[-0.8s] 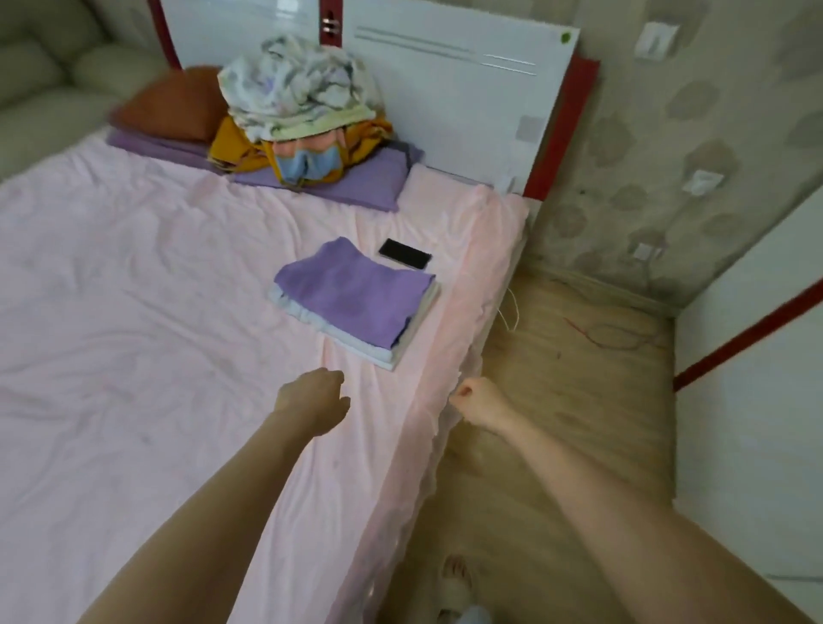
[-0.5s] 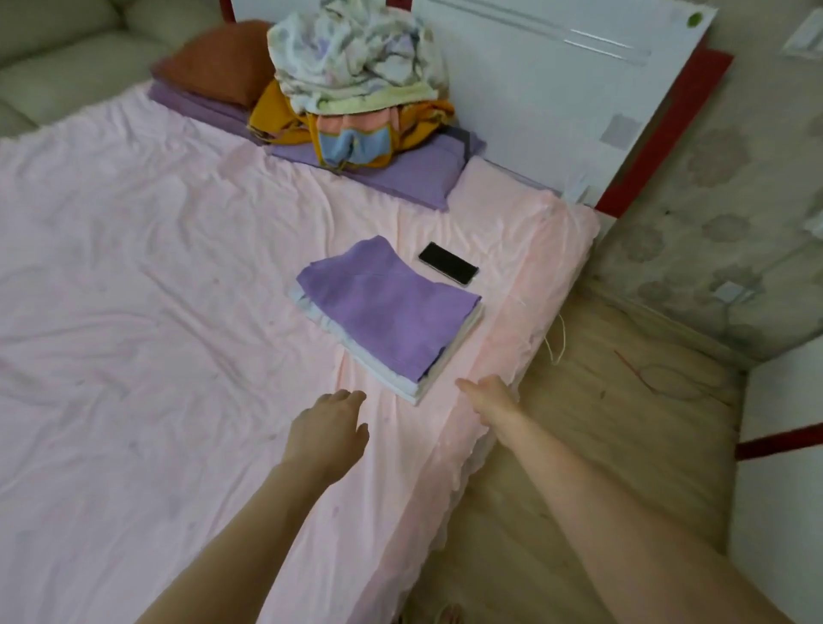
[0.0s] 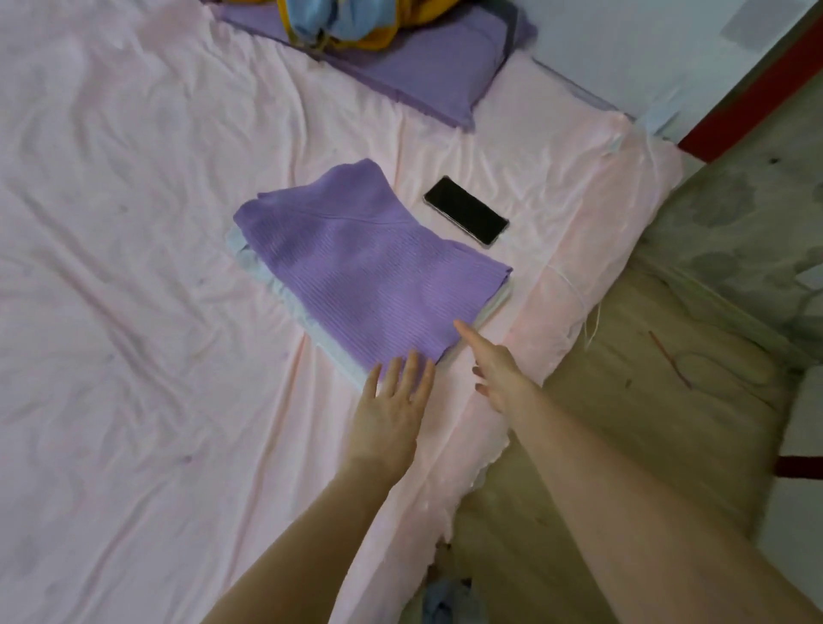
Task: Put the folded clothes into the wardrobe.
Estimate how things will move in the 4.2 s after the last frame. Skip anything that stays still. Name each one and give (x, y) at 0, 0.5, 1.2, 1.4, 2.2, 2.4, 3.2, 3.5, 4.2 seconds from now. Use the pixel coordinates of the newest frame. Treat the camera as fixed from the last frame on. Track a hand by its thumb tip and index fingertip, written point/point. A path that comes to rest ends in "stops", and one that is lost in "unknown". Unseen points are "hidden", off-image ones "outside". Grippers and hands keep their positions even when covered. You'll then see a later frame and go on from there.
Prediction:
stack of folded purple and white clothes: (366, 273) (376, 263) (420, 343) (392, 349) (373, 344) (375, 345) (443, 362) (417, 363) (471, 388)
left hand: (407, 412)/(426, 353) (409, 394)/(421, 333) (486, 411)/(481, 380) (332, 289)/(325, 285) (354, 310)/(327, 323) (363, 315)/(338, 329) (430, 354)/(407, 314) (406, 340)/(368, 317) (471, 354)/(443, 342)
right hand: (453, 320)/(473, 346) (436, 303)/(435, 316) (471, 355)/(500, 354) (407, 318)/(460, 299) (370, 316)/(418, 268) (374, 318)/(420, 269) (448, 364)/(504, 341) (430, 348)/(481, 329) (498, 360)/(522, 293)

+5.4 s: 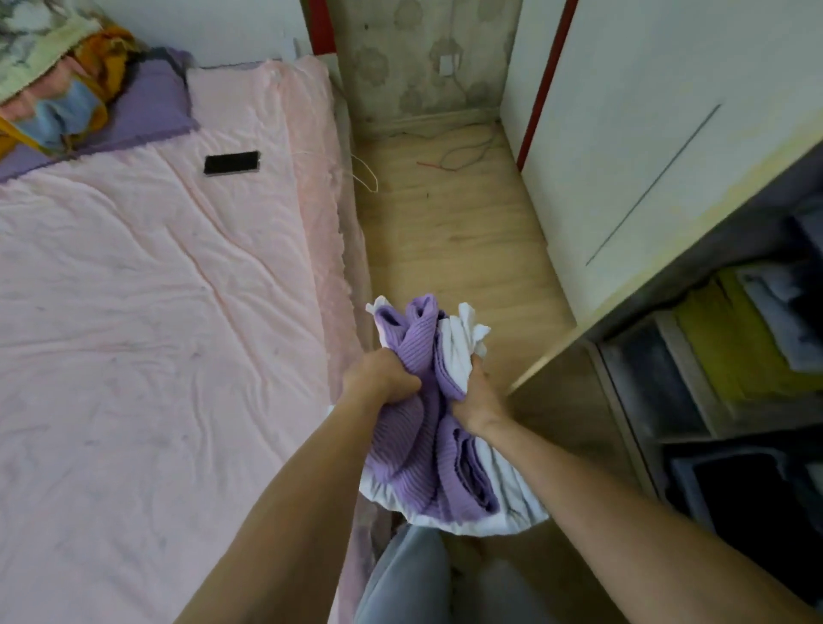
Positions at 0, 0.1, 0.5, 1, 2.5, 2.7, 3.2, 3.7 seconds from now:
stack of folded purple and white clothes: (433, 425) (458, 443) (601, 502) (751, 559) (764, 540) (759, 541) (753, 533) (753, 533)
left hand: (413, 385)/(399, 375) (445, 402)/(430, 390) (629, 479)/(604, 455) (800, 540)/(782, 519) (787, 515)/(786, 479) (765, 500)/(774, 457) (794, 521)/(812, 500) (789, 519)/(803, 497)
right hand: (449, 403)/(466, 357) (483, 421)/(501, 376) (663, 508)/(724, 482) (814, 593)/outside (819, 584)/outside (819, 602)/outside outside (811, 567)/outside

